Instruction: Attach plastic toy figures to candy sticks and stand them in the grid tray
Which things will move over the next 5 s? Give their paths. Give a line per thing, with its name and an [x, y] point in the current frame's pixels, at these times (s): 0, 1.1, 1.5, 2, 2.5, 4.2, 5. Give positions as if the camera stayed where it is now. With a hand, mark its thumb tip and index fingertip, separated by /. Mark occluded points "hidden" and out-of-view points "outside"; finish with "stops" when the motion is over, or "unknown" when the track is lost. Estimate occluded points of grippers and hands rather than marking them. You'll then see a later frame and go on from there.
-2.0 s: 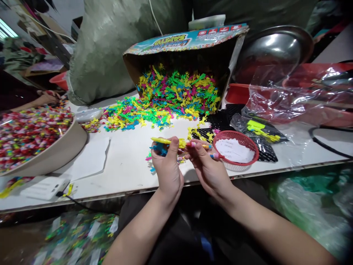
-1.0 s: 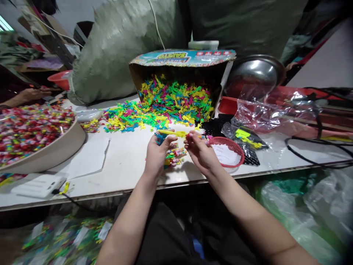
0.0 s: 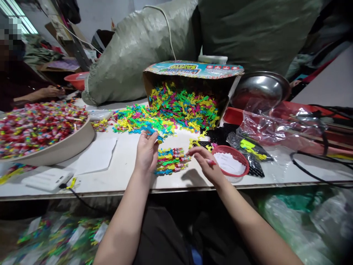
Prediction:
blue plastic toy figure: [151, 134] [170, 138] [176, 140] [174, 140] [178, 142] hidden hidden
candy stick with red cap: [210, 162] [192, 148] [195, 149] [195, 149] [196, 149] hidden hidden
left hand: [159, 133]/[151, 131] [181, 142]/[170, 137] [186, 144]/[171, 137] [184, 143]/[170, 137] [188, 146]/[175, 140] unknown
right hand: [193, 153]/[188, 152] [191, 151]/[190, 151] [197, 147]/[191, 153] [198, 147]/[193, 154] [198, 148]/[192, 152] outside unknown

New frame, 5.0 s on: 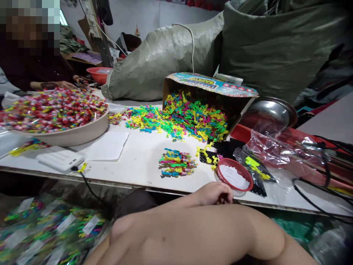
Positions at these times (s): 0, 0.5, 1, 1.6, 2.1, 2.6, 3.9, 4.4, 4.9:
yellow plastic toy figure: hidden hidden hidden hidden hidden hidden [189, 147] [194, 150] [194, 153]
candy stick with red cap: hidden hidden hidden [146, 113] hidden hidden [208, 157] [218, 155] [219, 154]

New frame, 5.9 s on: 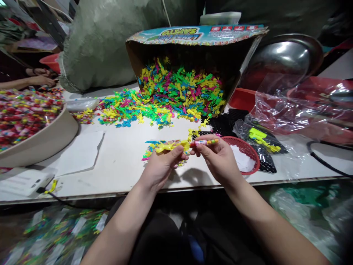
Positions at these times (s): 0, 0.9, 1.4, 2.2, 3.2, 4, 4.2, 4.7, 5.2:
blue plastic toy figure: hidden hidden hidden hidden hidden hidden hidden [115, 140] [91, 145]
left hand: [184, 146]/[185, 147] [184, 148]/[185, 145] [186, 150]/[186, 147] [183, 147]/[182, 149] [119, 138]/[121, 129] [118, 138]/[124, 133] [117, 138]/[123, 133] [109, 136]/[116, 132] [100, 145]/[92, 143]
right hand: [197, 145]/[197, 140] [198, 145]/[197, 139] [198, 148]/[197, 143] [192, 148]/[191, 146] [176, 108]/[174, 108] [169, 122]/[162, 120] [168, 123]/[165, 122] [114, 125]/[111, 127] [105, 120]/[105, 121]

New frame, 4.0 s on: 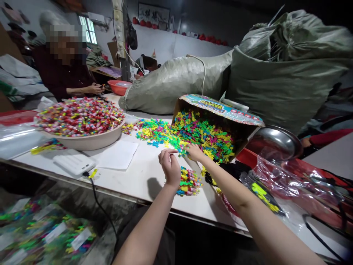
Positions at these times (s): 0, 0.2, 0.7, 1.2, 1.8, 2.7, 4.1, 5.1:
blue plastic toy figure: hidden hidden [161, 155] [154, 153] [167, 148] [210, 173] [209, 176] [210, 177]
candy stick with red cap: hidden hidden hidden hidden [179, 136] [233, 178] [234, 181] [233, 182]
left hand: [172, 155]/[178, 154] [171, 155]/[177, 154] [159, 151]/[162, 150] [158, 156]/[156, 153] [172, 149]/[170, 147] [207, 176]/[219, 173] [215, 178]/[209, 175] [218, 179]/[211, 178]
right hand: [189, 154]/[184, 151] [188, 154]/[186, 153] [164, 145]/[159, 145] [144, 136]/[143, 136] [177, 130]/[176, 128] [231, 176]/[225, 173] [232, 177]/[230, 177] [231, 177]/[228, 179]

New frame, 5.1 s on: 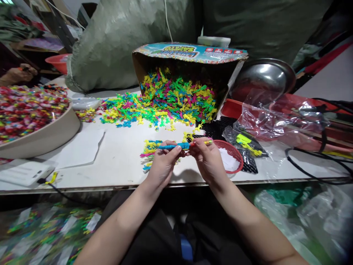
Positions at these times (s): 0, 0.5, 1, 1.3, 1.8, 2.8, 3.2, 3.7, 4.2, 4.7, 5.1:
blue plastic toy figure: [174, 146] [174, 148] [174, 149] [170, 144] [169, 140] hidden hidden hidden hidden hidden hidden
candy stick with red cap: [201, 144] [200, 145] [200, 146] [196, 145] [192, 140] hidden hidden hidden hidden hidden hidden
blue plastic toy figure: hidden hidden hidden hidden hidden hidden hidden [115, 136] [112, 130] [101, 131] [144, 139]
candy stick with red cap: hidden hidden hidden hidden hidden hidden hidden hidden hidden [118, 100] [174, 142]
left hand: [182, 147]/[176, 146] [183, 147]/[178, 147] [183, 148]/[177, 148] [180, 146]/[175, 145] [146, 132]/[146, 121] [124, 127]/[126, 127] [126, 127]/[125, 125] [113, 129]/[122, 130] [109, 124]/[120, 123] [104, 126]/[110, 126] [156, 137]/[153, 132]
right hand: [197, 140]/[196, 142] [194, 142]/[195, 143] [194, 143]/[195, 144] [192, 141]/[192, 143] [185, 141]/[187, 138] [157, 125]/[156, 122] [159, 119]/[156, 121] [118, 118]/[120, 122] [118, 113]/[117, 112] [116, 94]/[121, 93] [177, 138]/[180, 136]

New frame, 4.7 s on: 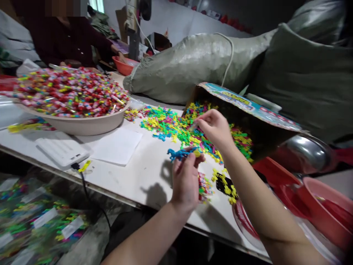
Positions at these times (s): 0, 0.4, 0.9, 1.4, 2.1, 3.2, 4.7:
blue plastic toy figure: [183, 154] [226, 182] [251, 202] [252, 203] [244, 201] [229, 184] hidden
candy stick with red cap: [194, 126] [249, 196] [283, 218] [280, 217] [277, 218] [253, 201] hidden
left hand: [192, 152]/[192, 152] [242, 187]/[234, 177] [265, 212]/[251, 200] [264, 215]/[256, 204] [258, 211]/[247, 201] [240, 196]/[233, 185] [214, 191]/[235, 185]
right hand: [196, 121]/[200, 121] [258, 195]/[254, 191] [283, 214]/[269, 210] [279, 211]/[267, 208] [266, 210]/[265, 211] [253, 197]/[241, 195] [157, 125]/[155, 128]

